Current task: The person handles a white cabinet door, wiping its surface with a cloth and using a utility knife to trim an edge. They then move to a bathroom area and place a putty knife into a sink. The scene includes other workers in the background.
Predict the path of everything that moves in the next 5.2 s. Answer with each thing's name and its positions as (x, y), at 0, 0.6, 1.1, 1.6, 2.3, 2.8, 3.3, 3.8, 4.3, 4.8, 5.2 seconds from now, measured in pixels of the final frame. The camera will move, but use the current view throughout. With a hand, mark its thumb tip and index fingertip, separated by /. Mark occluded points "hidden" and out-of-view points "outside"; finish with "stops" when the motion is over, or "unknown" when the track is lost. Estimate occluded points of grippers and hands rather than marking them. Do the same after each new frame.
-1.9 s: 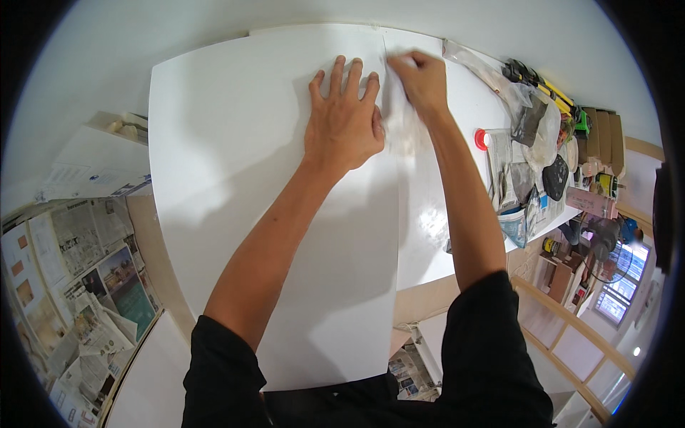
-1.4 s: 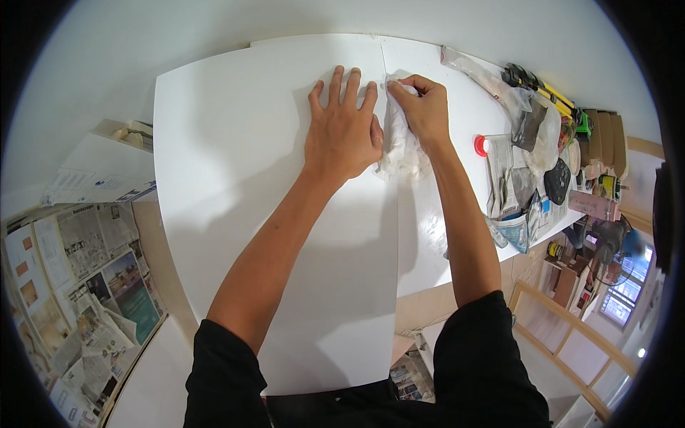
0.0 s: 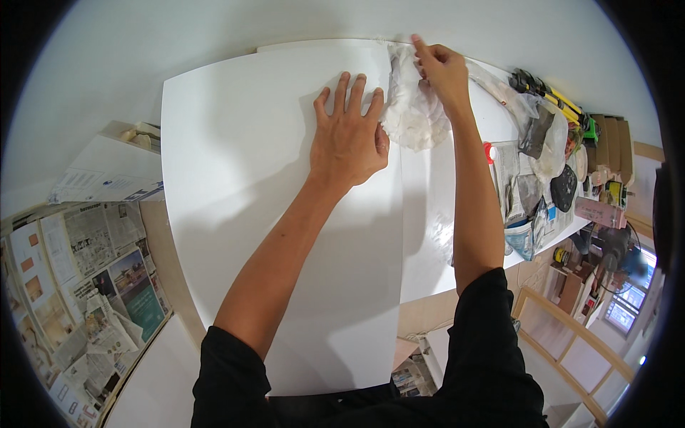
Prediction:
white wiping cloth: (412, 105) (411, 116) (412, 119) (410, 141) (408, 110) (412, 124) (419, 125) (413, 118) (413, 115) (418, 125) (417, 137)
right hand: (414, 49)/(419, 57) (393, 66)/(402, 64) (395, 74)/(403, 78) (394, 89)/(403, 100) (402, 62)/(409, 63) (396, 73)/(396, 69) (424, 85)/(420, 77) (420, 76)/(419, 71) (399, 75)/(400, 72) (397, 79)/(404, 80) (401, 89)/(406, 93)

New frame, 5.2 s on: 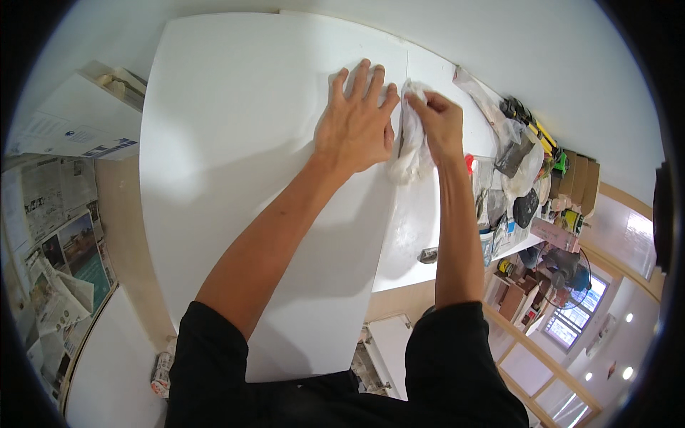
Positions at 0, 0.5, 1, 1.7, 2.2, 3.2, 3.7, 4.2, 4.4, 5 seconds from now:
white cabinet door: (268, 184) (274, 184) (270, 185) (271, 184) (274, 185) (272, 186) (277, 189) (273, 188) (282, 188) (280, 188)
white wiping cloth: (413, 137) (422, 105) (416, 122) (419, 125) (426, 106) (410, 113) (404, 169) (403, 186) (407, 149) (411, 137)
right hand: (410, 89)/(412, 93) (413, 62)/(414, 67) (410, 71)/(412, 74) (413, 79)/(415, 83) (419, 62)/(420, 67) (406, 77)/(411, 85) (404, 131)/(407, 136) (397, 140)/(400, 140) (409, 103)/(413, 110) (411, 92)/(417, 104)

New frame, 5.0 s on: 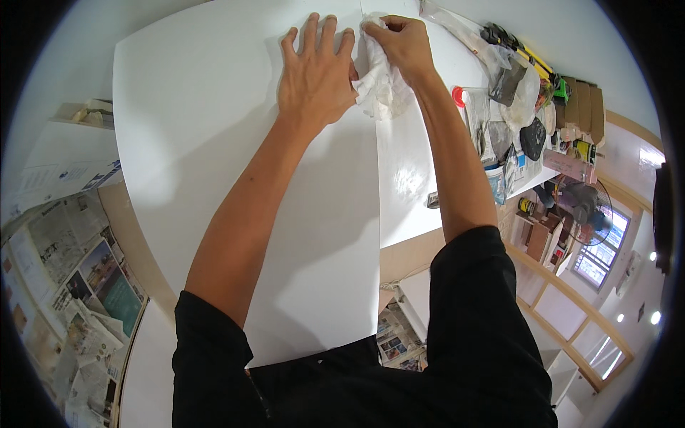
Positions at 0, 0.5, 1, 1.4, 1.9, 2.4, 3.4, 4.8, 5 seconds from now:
white cabinet door: (257, 164) (255, 166) (262, 171) (258, 176) (259, 177) (259, 180) (259, 174) (248, 163) (257, 161)
white wiping cloth: (380, 80) (375, 53) (380, 81) (386, 178) (386, 187) (381, 188) (379, 165) (372, 93) (370, 55)
left hand: (346, 64)/(348, 34) (339, 62)/(343, 32) (350, 66)/(346, 32) (340, 61)/(338, 30) (342, 60)/(339, 30) (337, 58)/(334, 29) (341, 61)/(339, 31) (335, 71)/(339, 36) (341, 71)/(345, 37)
right hand: (367, 35)/(377, 46) (361, 11)/(372, 20) (370, 38)/(383, 48) (374, 132)/(379, 131) (376, 143)/(379, 142) (374, 154)/(379, 153) (373, 123)/(378, 123) (358, 36)/(364, 42) (358, 8)/(363, 15)

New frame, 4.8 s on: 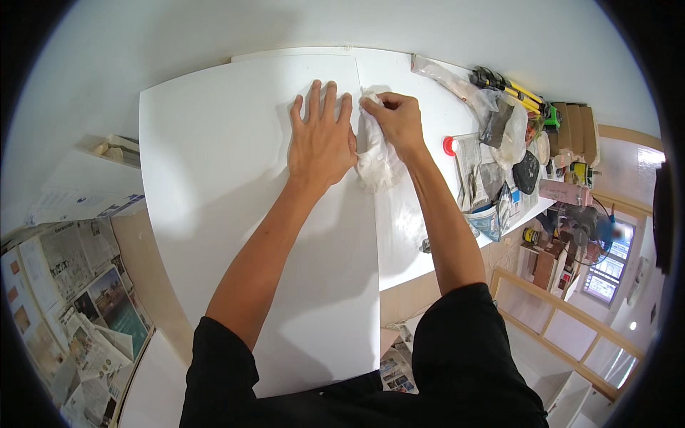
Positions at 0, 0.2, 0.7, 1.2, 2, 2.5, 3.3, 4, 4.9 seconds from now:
white wiping cloth: (378, 150) (376, 113) (371, 138) (383, 110) (391, 116) (388, 110) (378, 109) (376, 95) (380, 99)
left hand: (345, 131)/(348, 98) (350, 132)/(353, 99) (343, 132)/(345, 98) (352, 133)/(353, 98) (358, 130)/(353, 96) (359, 131)/(353, 100) (350, 130)/(349, 98) stops
right hand: (365, 97)/(371, 101) (365, 69)/(370, 74) (361, 89)/(367, 95) (367, 71)/(371, 76) (372, 73)/(375, 78) (369, 65)/(373, 70) (368, 58)/(369, 60) (369, 50)/(374, 52) (375, 58)/(378, 59)

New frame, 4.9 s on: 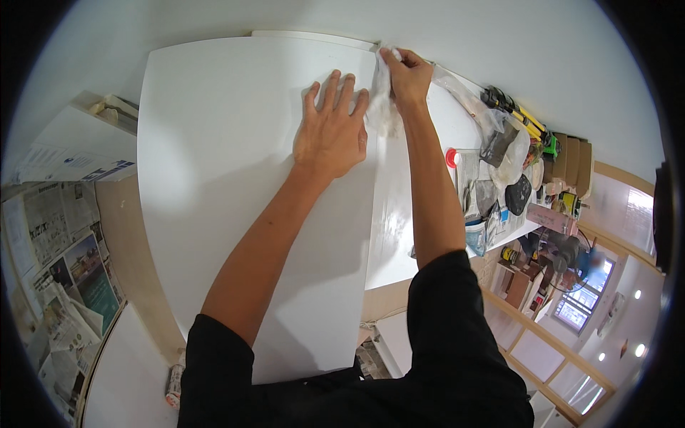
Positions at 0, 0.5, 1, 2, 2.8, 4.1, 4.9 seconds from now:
white cabinet door: (259, 198) (255, 195) (256, 205) (256, 205) (250, 216) (258, 204) (260, 206)
white wiping cloth: (384, 96) (385, 103) (414, 101) (250, 134) (347, 83) (396, 71) (406, 83)
left hand: (356, 122)/(363, 93) (352, 119)/(358, 88) (303, 108)/(305, 94) (137, 225)/(129, 214) (154, 232)/(160, 221) (155, 243)/(160, 237) (159, 236)/(165, 227)
right hand: (387, 56)/(389, 57) (389, 64)/(397, 63) (340, 88)/(337, 63) (197, 182)/(186, 145) (315, 91)/(304, 66) (396, 44)/(406, 49) (406, 87)/(408, 76)

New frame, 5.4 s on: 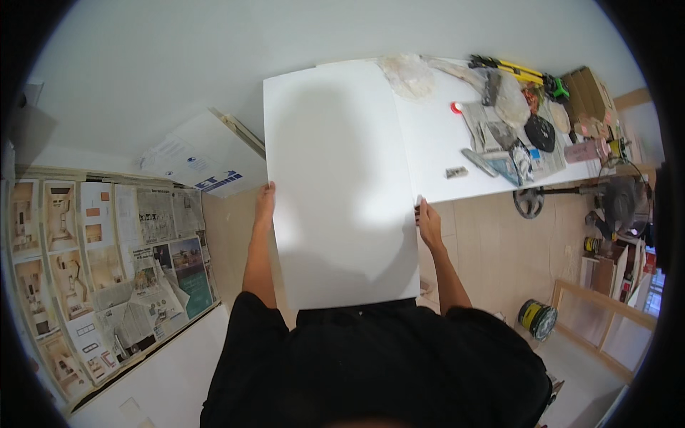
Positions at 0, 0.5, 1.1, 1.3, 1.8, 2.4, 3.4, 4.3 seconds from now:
white cabinet door: (340, 182) (345, 193) (350, 193) (353, 189) (351, 194) (343, 184) (331, 194) (227, 316)
left hand: (272, 182)/(273, 184) (291, 243)/(290, 237) (300, 233)/(304, 226) (298, 221)/(303, 218) (298, 226)/(305, 226) (279, 191)/(273, 194) (255, 219)/(270, 221) (246, 247)/(263, 236)
right hand: (423, 201)/(416, 213) (423, 221)/(414, 225) (422, 302)/(419, 302) (418, 306)/(416, 305) (429, 282)/(426, 285) (414, 201)/(409, 215) (392, 248)/(398, 256) (284, 416)/(288, 419)

